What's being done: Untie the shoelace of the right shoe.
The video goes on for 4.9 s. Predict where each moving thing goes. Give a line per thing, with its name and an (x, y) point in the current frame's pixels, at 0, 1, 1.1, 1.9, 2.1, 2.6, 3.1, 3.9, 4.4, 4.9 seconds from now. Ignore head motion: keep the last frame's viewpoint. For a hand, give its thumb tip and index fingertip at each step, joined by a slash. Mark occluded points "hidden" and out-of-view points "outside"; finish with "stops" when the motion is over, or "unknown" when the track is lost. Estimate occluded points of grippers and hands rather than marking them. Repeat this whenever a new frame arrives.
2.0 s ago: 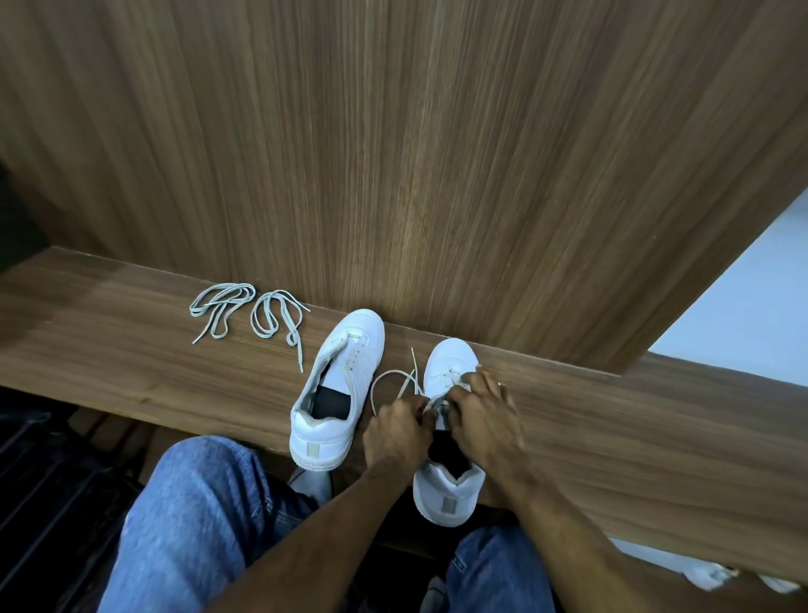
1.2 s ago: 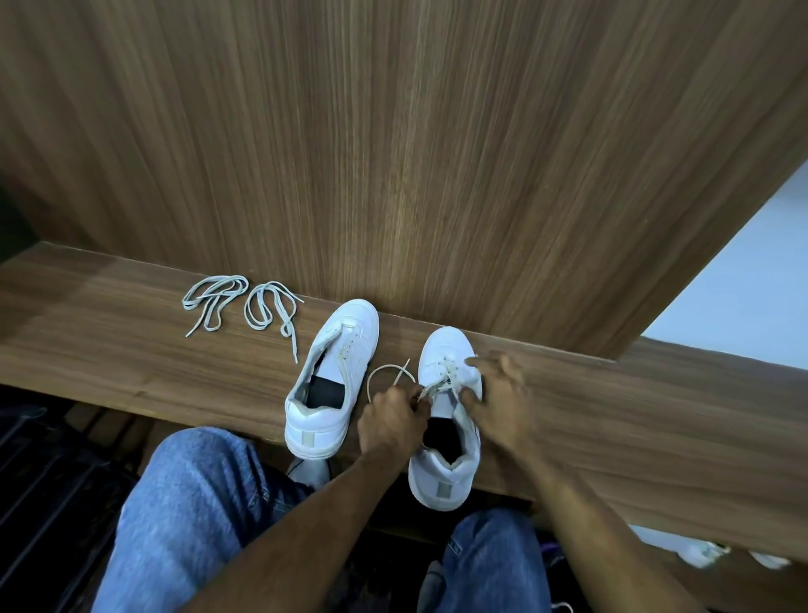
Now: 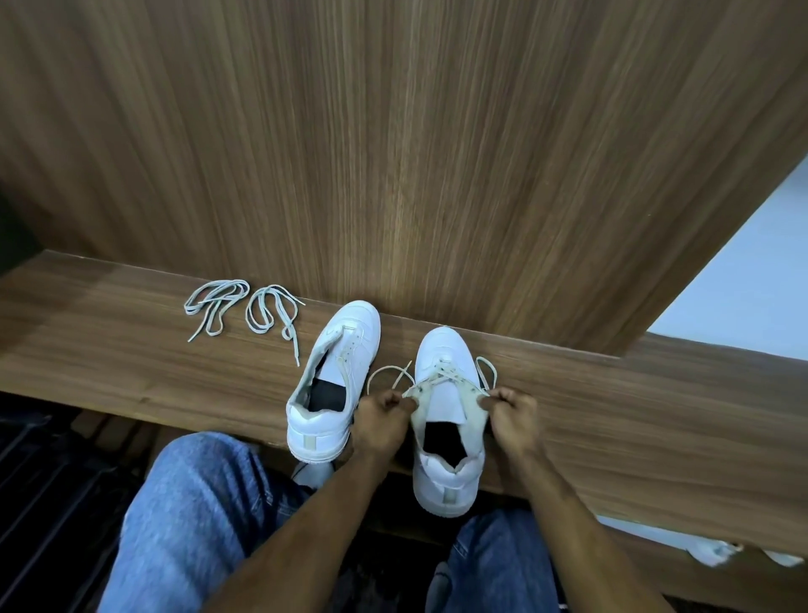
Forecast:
off-white shoelace: (442, 375) (453, 373) (455, 376) (433, 369) (457, 380) (439, 354) (382, 376) (449, 380) (430, 379) (443, 376)
left hand: (415, 400)/(415, 406) (443, 367)/(448, 360) (454, 386)/(453, 361) (396, 333)/(386, 323) (453, 375)/(451, 352) (391, 281)/(395, 278) (454, 374)/(446, 366) (454, 388)/(445, 369) (430, 387)/(418, 398) (428, 389)/(417, 389)
right hand: (476, 401)/(473, 403) (478, 402)/(475, 406) (478, 403)/(474, 403) (478, 401)/(476, 403) (477, 402)/(474, 401) (481, 402)/(477, 405) (479, 403)/(476, 410) (477, 402)/(473, 403) (443, 391)/(441, 369) (463, 385)/(464, 361)

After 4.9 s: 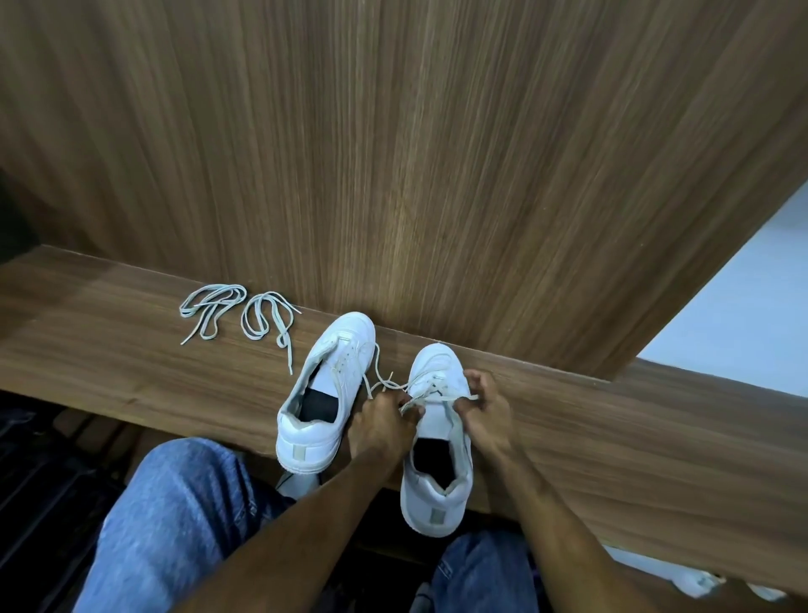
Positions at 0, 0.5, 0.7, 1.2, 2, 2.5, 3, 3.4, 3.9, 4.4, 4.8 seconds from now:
off-white shoelace: (436, 392) (451, 387) (442, 387) (433, 389) (438, 383) (440, 385) (440, 385) (455, 382) (455, 382) (428, 376) (469, 384)
left hand: (420, 403)/(409, 404) (418, 406)/(404, 404) (421, 407)/(404, 407) (418, 408)/(401, 406) (417, 406)/(399, 408) (416, 404)/(399, 406) (409, 404)/(419, 373) (436, 371)/(429, 369) (449, 394)/(446, 380) (386, 329)/(390, 328) (440, 386)/(437, 375)
right hand: (455, 401)/(457, 377) (509, 360)/(498, 360) (468, 386)/(478, 356) (461, 375)/(455, 384) (466, 369)/(459, 374) (440, 410)/(451, 397) (465, 418)/(463, 416) (464, 416)/(458, 416) (464, 413)/(457, 420) (465, 416)/(460, 424) (466, 417)/(460, 427)

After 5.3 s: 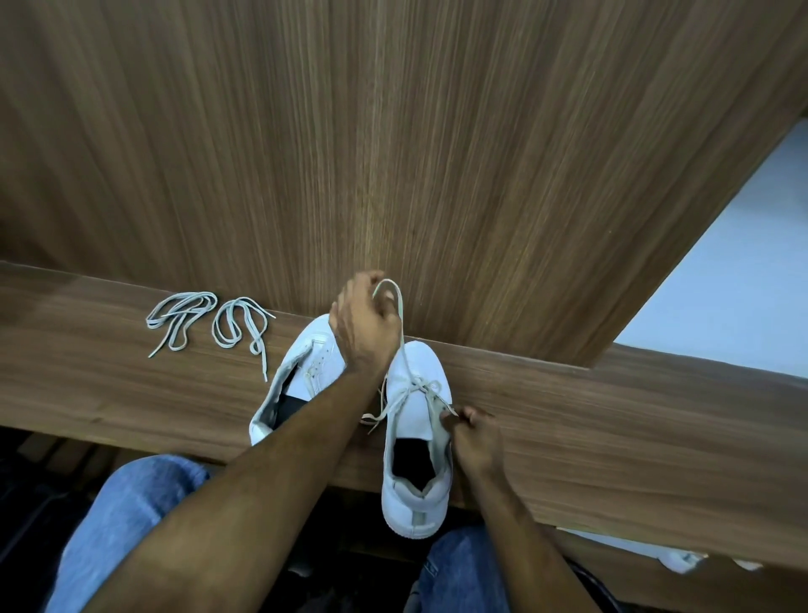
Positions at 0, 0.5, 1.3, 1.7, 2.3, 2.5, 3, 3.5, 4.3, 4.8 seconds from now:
off-white shoelace: (404, 360) (359, 360) (393, 369) (391, 378) (414, 382) (390, 375) (429, 372) (393, 373) (404, 379) (451, 360)
left hand: (387, 288)/(386, 279) (414, 372)/(414, 368) (401, 392)/(393, 388) (396, 390)/(388, 391) (400, 393)/(391, 391) (405, 398)/(394, 395) (402, 398)/(392, 392) (399, 400)/(389, 395) (402, 400)/(384, 403) (402, 400)/(383, 400)
right hand: (444, 414)/(437, 422) (445, 414)/(438, 426) (442, 417)/(437, 425) (412, 398)/(409, 381) (443, 385)/(446, 367) (413, 393)/(412, 385) (487, 340)/(492, 333) (414, 378)/(407, 382) (410, 396)/(407, 387) (493, 326)/(492, 323)

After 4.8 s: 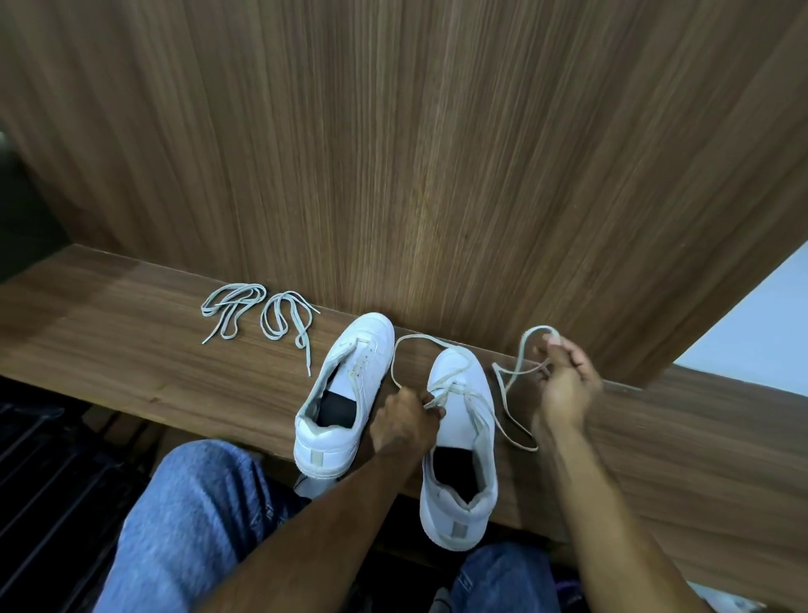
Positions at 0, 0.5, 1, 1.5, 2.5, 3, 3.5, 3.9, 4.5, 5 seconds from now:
off-white shoelace: (500, 370) (460, 383) (519, 337) (485, 383) (515, 346) (487, 392) (484, 382) (481, 392) (579, 319) (621, 463)
left hand: (444, 406)/(424, 404) (445, 407)/(425, 402) (445, 407)/(427, 402) (444, 406)/(433, 402) (447, 407)/(430, 402) (442, 408)/(427, 403) (440, 405)/(428, 401) (441, 405)/(427, 402) (507, 399)/(468, 360) (583, 431)/(604, 443)
right hand: (547, 338)/(547, 335) (475, 403)/(469, 410) (561, 286)/(559, 286) (478, 388)/(470, 382) (528, 309)/(524, 317) (481, 395)/(481, 407) (477, 393)/(477, 400) (480, 398)/(473, 406) (594, 295)/(589, 285) (637, 423)/(640, 430)

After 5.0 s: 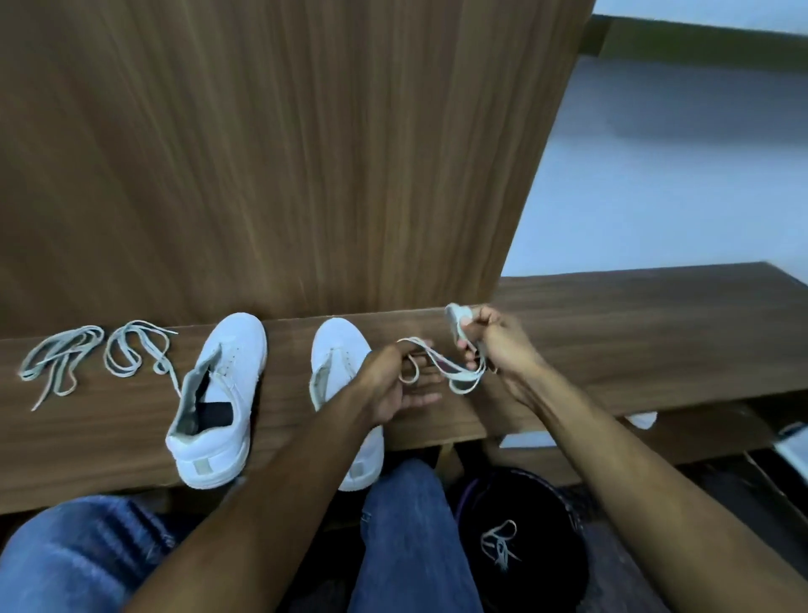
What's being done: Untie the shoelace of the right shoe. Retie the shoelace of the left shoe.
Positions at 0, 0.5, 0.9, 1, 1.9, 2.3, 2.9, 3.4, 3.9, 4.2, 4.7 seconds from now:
white sneaker: (338, 383) (338, 383) (338, 383) (338, 383) (338, 383) (338, 383) (338, 383) (338, 383) (345, 399) (370, 378) (380, 365)
white sneaker: (218, 399) (218, 399) (218, 399) (218, 399) (207, 400) (204, 396) (200, 393) (184, 384) stops
off-white shoelace: (454, 358) (555, 515) (528, 543) (528, 543) hidden hidden hidden hidden hidden hidden hidden
off-white shoelace: (140, 349) (140, 349) (140, 349) (140, 349) (140, 349) (150, 347) (193, 384) (202, 305) (293, 371) (284, 362) (303, 360)
left hand: (425, 346)/(442, 348) (563, 482)/(564, 487) (565, 460)/(561, 452) (533, 424)/(538, 417) (153, 371)/(147, 373) (175, 349)/(141, 342) (168, 397)/(166, 388) (179, 323)/(174, 314) (281, 366)/(281, 366) (270, 355)/(269, 353) (278, 348)/(276, 338)
right hand: (462, 324)/(461, 328) (555, 495)/(554, 501) (567, 464)/(561, 467) (552, 428)/(545, 430) (201, 396)/(201, 362) (209, 408)/(204, 367) (203, 418)/(209, 360) (266, 365)/(266, 338) (305, 455)/(315, 371) (345, 414)/(366, 351) (316, 353)/(337, 328)

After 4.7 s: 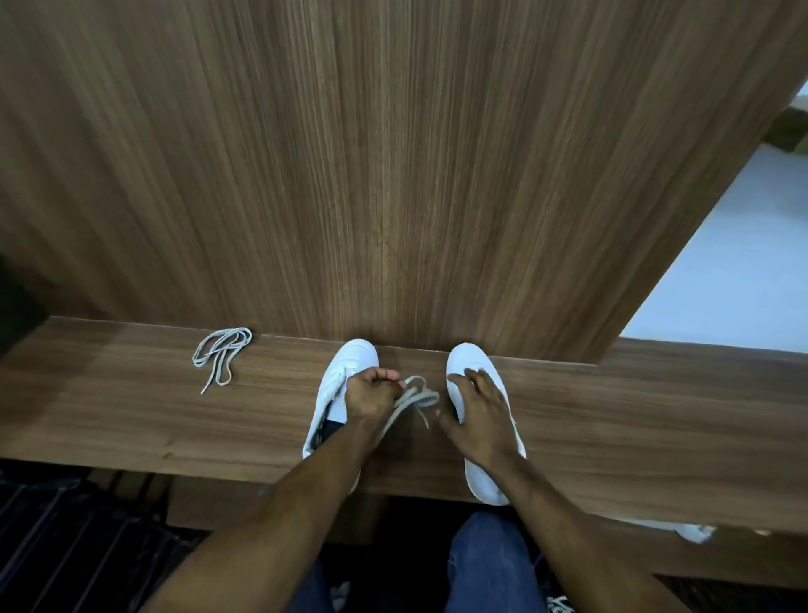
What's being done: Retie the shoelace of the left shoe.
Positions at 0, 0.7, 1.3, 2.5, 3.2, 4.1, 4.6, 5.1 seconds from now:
white sneaker: (335, 404) (335, 404) (335, 404) (335, 404) (364, 443) stops
off-white shoelace: (414, 397) (428, 366) (429, 377) (406, 429) (420, 448) (422, 455) stops
left hand: (400, 388)/(401, 380) (357, 349)/(361, 357) (373, 351)/(373, 360) (381, 393)/(379, 404) (388, 455)/(394, 443) (374, 416)/(382, 402) (376, 407)/(379, 398) (363, 393)/(359, 398)
right hand: (436, 403)/(452, 377) (512, 338)/(506, 329) (469, 346)/(459, 346) (390, 393)/(389, 403) (409, 406)/(401, 415) (403, 398)/(398, 401) (394, 402)/(389, 403) (384, 403)/(377, 386)

